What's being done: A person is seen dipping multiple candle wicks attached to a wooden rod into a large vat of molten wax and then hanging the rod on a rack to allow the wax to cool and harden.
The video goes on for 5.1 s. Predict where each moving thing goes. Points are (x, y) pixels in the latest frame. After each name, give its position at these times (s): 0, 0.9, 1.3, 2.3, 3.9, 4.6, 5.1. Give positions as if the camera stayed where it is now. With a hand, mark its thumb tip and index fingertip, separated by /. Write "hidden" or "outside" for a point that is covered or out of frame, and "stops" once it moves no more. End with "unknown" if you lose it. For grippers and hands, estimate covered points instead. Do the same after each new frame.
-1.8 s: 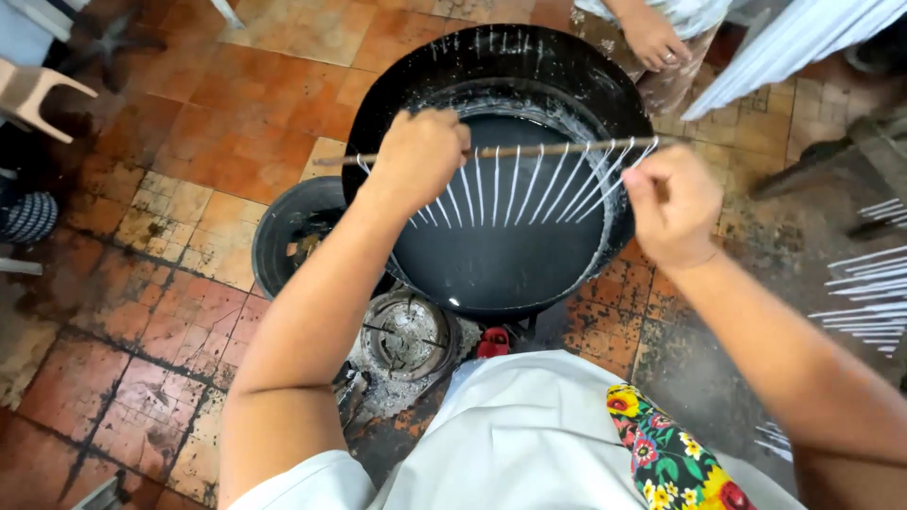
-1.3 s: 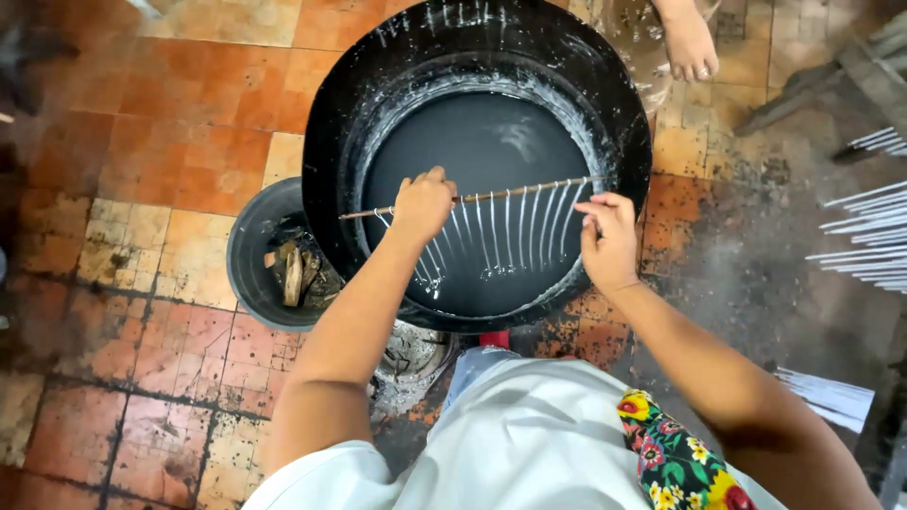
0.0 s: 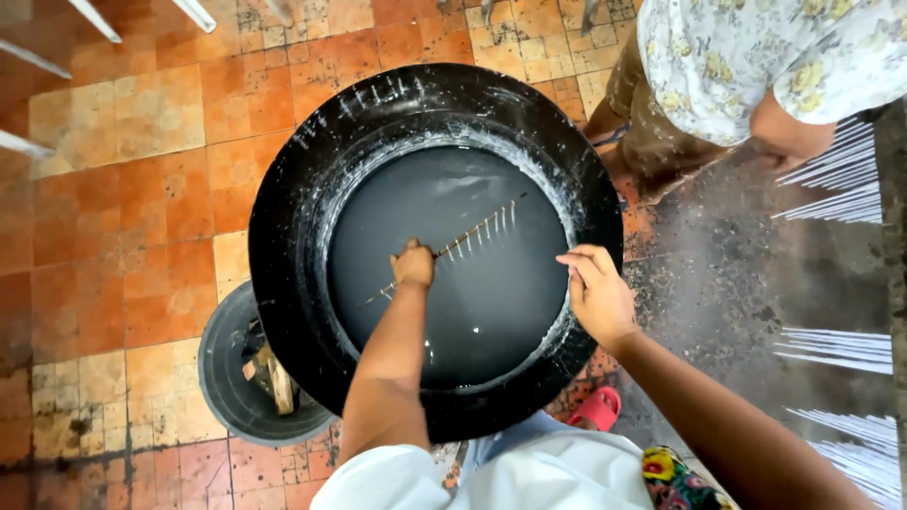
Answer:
wooden rod with white wicks: (448, 248) (378, 211) (384, 230) (408, 167) outside outside outside
left hand: (429, 260)/(430, 258) (344, 213)/(339, 202) (341, 229)/(346, 221) (217, 226)/(200, 181) outside outside outside
right hand: (573, 273)/(558, 263) (544, 140)/(536, 125) (552, 165)/(549, 159) (631, 128)/(625, 122) outside outside outside

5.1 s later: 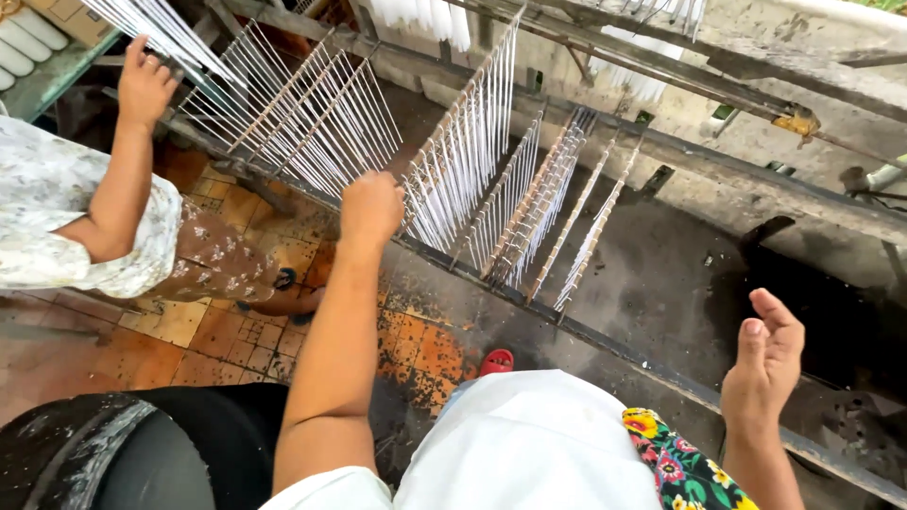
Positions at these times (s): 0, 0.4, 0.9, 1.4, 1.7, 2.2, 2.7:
wooden rod with white wicks: (462, 102) (479, 156) (481, 171) stops
left hand: (401, 190)/(392, 203) (437, 228)/(430, 236) (442, 237)/(436, 238) (449, 239)/(440, 250) (452, 242)/(437, 253) (448, 243)/(441, 241) (473, 254)/(464, 252)
right hand: (755, 322)/(766, 299) (714, 324)/(723, 300) (706, 324)/(713, 300) (694, 316)/(701, 294) (688, 320)/(693, 297) (592, 374)/(580, 374) (577, 385)/(574, 376)

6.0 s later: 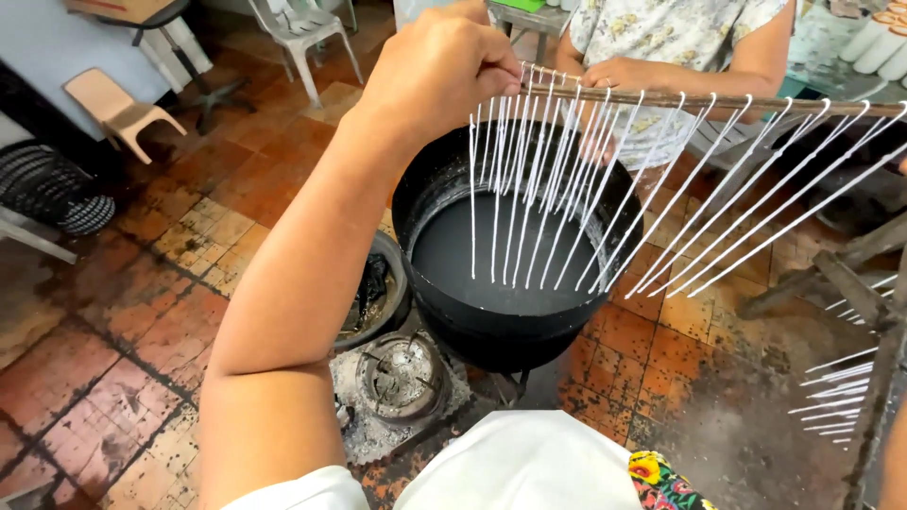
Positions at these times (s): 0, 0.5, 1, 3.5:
wooden rod with white wicks: (659, 108) (654, 100) (663, 101) (583, 102)
left hand: (510, 70)/(504, 81) (552, 73)/(542, 79) (613, 77)/(580, 90) (791, 101)/(803, 104)

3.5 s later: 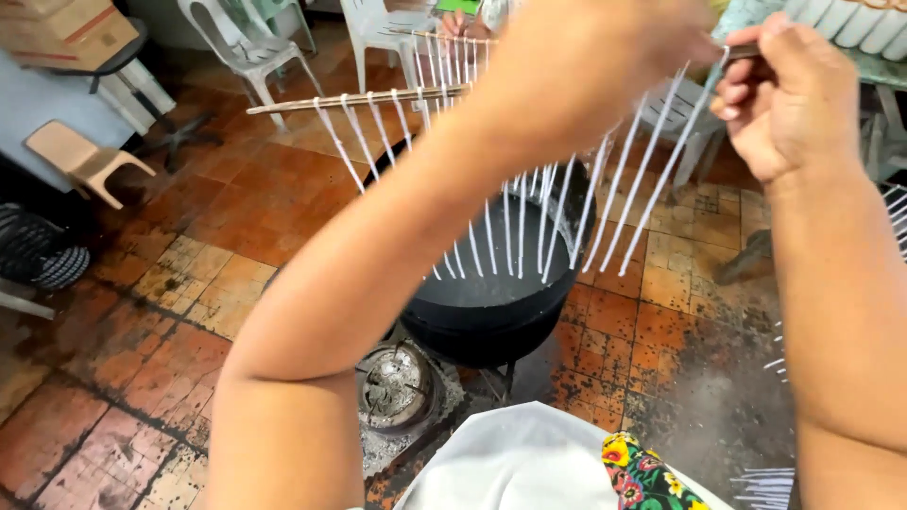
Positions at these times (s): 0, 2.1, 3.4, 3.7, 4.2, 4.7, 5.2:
wooden rod with white wicks: (496, 91) hidden (474, 248) (475, 254) (472, 259) (471, 249) (466, 184)
right hand: (755, 46)/(751, 43) (717, 45)/(706, 45) (573, 268)/(585, 245) (577, 271)/(586, 249) (575, 269)/(583, 247) (576, 269)/(583, 246) (572, 260)/(586, 238)

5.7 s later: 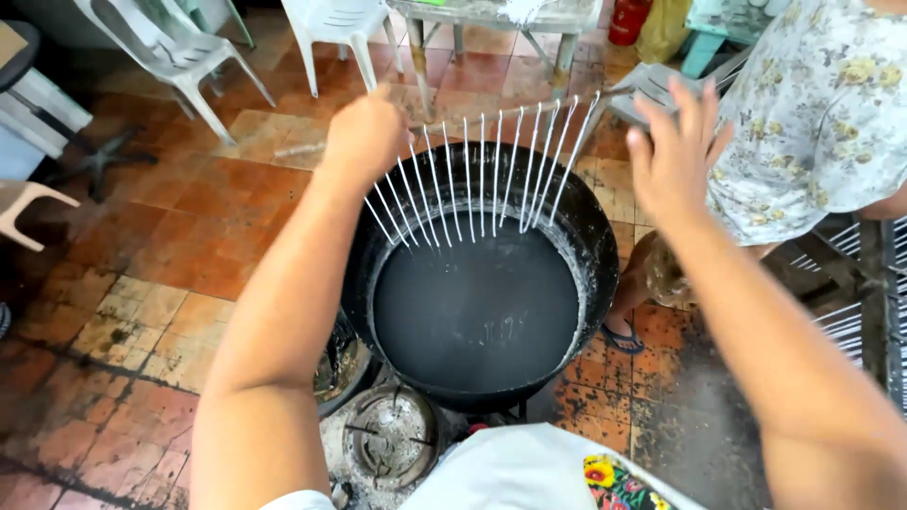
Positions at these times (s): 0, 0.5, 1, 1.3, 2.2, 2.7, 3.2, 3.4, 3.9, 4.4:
wooden rod with white wicks: (456, 127) (454, 140) (474, 129) (472, 124) (467, 141) (464, 183) (471, 273) (470, 276) (468, 278) (467, 286)
left hand: (391, 131)/(391, 138) (383, 135)/(383, 133) (430, 125)/(419, 76) (631, 116)/(615, 115) (439, 141)/(439, 143) (448, 187)/(443, 182) (455, 277)/(454, 272) (461, 277)/(459, 273) (464, 280)/(464, 280) (464, 288)/(464, 286)
right hand: (635, 132)/(634, 105) (652, 101)/(654, 145) (685, 101)/(682, 157) (693, 97)/(679, 152) (674, 95)/(668, 142) (637, 147)/(625, 180) (618, 271)/(632, 253) (566, 298)/(572, 280) (567, 309)/(573, 308) (570, 311)/(575, 306)

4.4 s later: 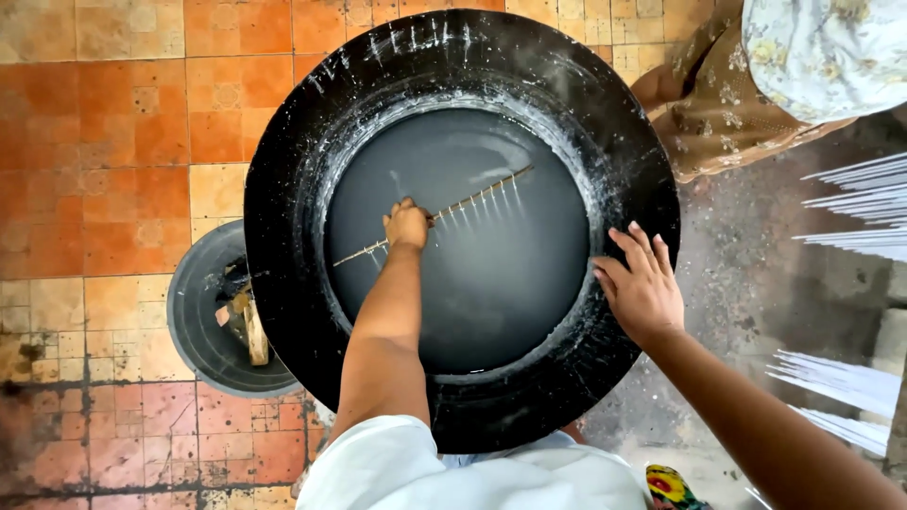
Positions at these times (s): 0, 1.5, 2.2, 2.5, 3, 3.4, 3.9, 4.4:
wooden rod with white wicks: (435, 217) (342, 131) (434, 216) (461, 281) (441, 231) (435, 221) (438, 226) (434, 233)
left hand: (432, 221)/(432, 217) (282, 157)/(272, 150) (393, 238)/(370, 238) (443, 299)/(428, 288) (436, 240)/(424, 234) (435, 229)/(426, 227) (435, 234)/(430, 233) (427, 242)/(425, 235)
right hand: (594, 271)/(598, 259) (582, 260)/(579, 243) (583, 268)/(578, 272) (580, 281)/(591, 285) (586, 285)/(604, 297) (591, 285)/(610, 302) (594, 284)/(614, 304) (585, 270)/(594, 270)

